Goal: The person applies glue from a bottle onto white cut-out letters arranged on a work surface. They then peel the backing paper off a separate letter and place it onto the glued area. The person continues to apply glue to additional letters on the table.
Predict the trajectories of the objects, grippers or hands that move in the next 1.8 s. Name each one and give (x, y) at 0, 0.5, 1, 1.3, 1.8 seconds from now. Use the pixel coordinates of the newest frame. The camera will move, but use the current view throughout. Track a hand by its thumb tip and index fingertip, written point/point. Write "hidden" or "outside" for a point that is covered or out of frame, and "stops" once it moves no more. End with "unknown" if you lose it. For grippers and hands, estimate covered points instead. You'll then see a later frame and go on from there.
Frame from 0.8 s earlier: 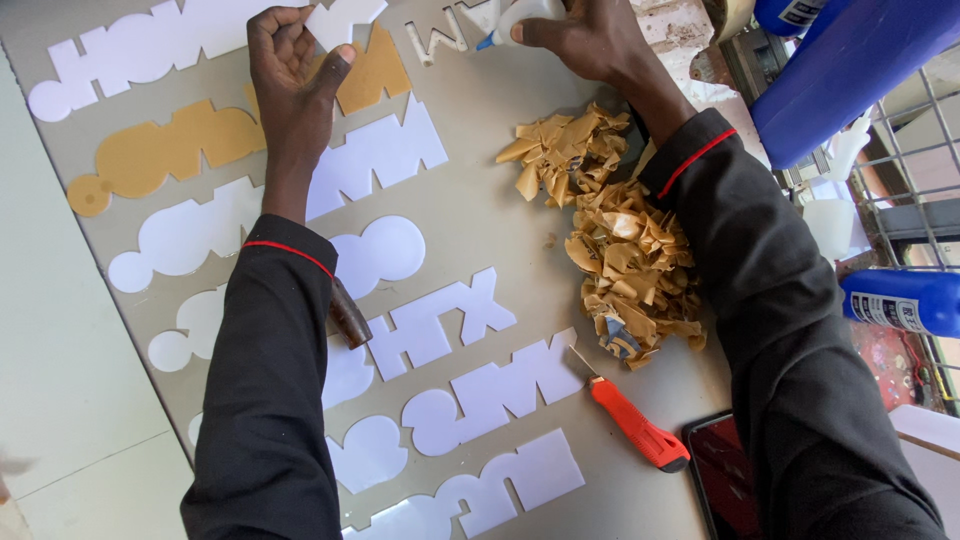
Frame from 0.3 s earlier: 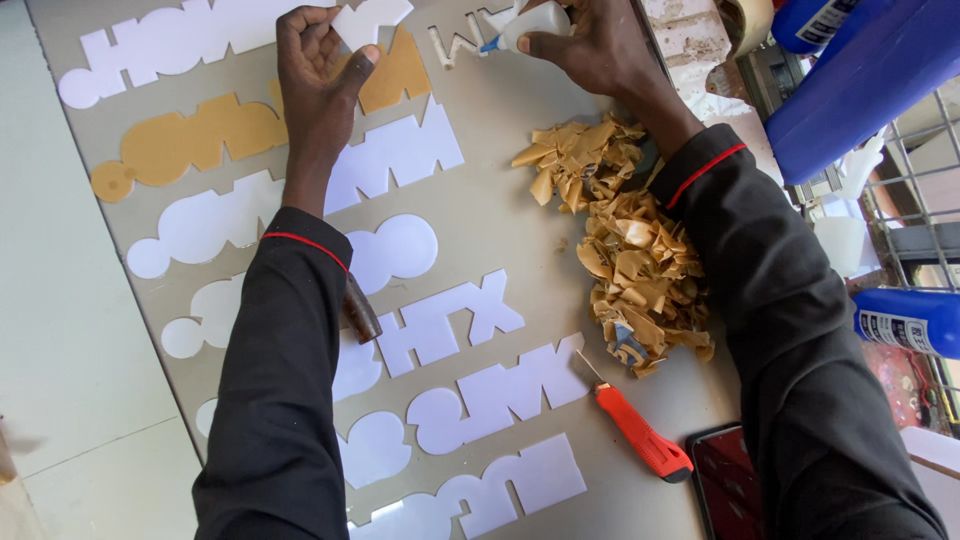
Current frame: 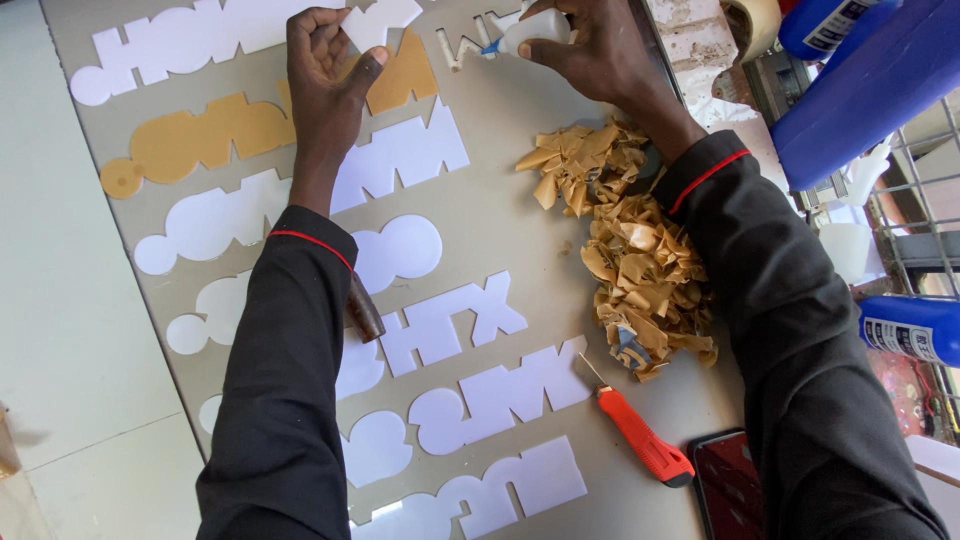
small white glue bottle with blue nozzle: (533, 33) (523, 50) (510, 48) (505, 43) (499, 29)
right hand: (508, 49)/(517, 19) (498, 68)/(504, 42) (486, 67)/(491, 41) (483, 60)/(485, 33) (471, 40)/(475, 10)

